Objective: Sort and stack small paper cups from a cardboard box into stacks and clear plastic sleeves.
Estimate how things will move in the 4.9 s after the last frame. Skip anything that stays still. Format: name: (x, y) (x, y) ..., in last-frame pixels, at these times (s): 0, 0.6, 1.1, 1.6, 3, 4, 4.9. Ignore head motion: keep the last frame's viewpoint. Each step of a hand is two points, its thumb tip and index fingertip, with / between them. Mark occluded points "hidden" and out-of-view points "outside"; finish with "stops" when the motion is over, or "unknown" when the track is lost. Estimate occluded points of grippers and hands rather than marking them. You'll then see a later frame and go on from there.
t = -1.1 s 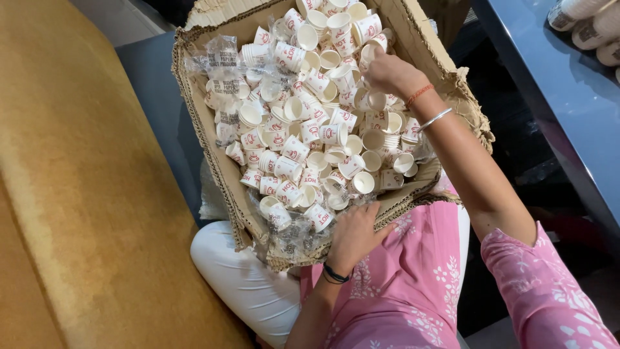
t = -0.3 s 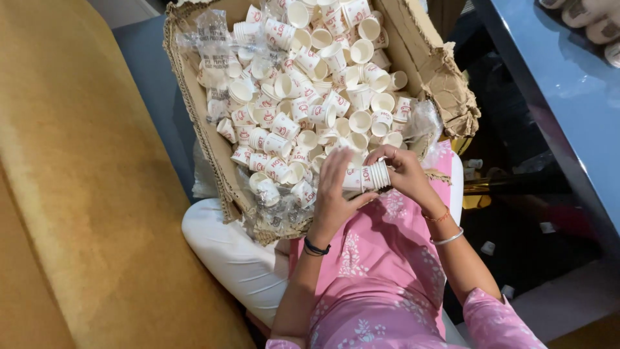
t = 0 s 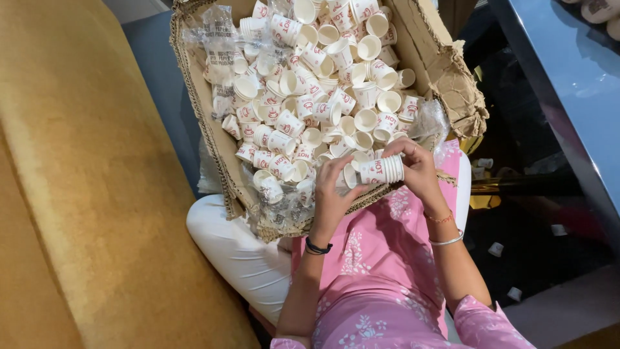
short stack of white paper cups with red print: (381, 171) (377, 175) (376, 176) (375, 178) (390, 172) (381, 184) (396, 169)
nested stack of white paper cups: (348, 176) (350, 186) (351, 187) (351, 189) (353, 181) (356, 192) (353, 180)
left hand: (365, 188)/(352, 157) (374, 192)/(361, 165) (375, 192)/(360, 168) (375, 193)/(360, 169) (369, 187)/(348, 157) (370, 200)/(364, 175) (372, 190)/(350, 166)
right hand: (385, 164)/(386, 158) (386, 166)/(380, 160) (388, 168)/(379, 162) (386, 168)/(379, 164) (393, 166)/(401, 161) (386, 179)/(376, 173) (392, 167)/(399, 156)

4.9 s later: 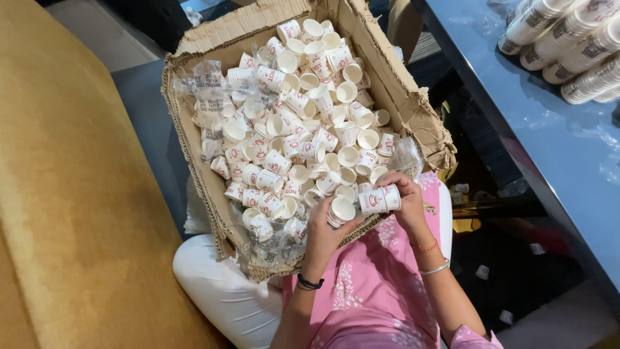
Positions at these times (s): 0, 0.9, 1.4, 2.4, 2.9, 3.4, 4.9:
short stack of white paper cups with red print: (380, 200) (385, 196) (376, 197) (359, 199) (374, 186) (367, 194) (367, 194)
right hand: (376, 198)/(381, 187) (383, 195)/(382, 182) (355, 184)/(348, 169) (368, 187)/(364, 184) (381, 171)/(376, 164) (346, 173)/(337, 160) (320, 133)/(326, 128)

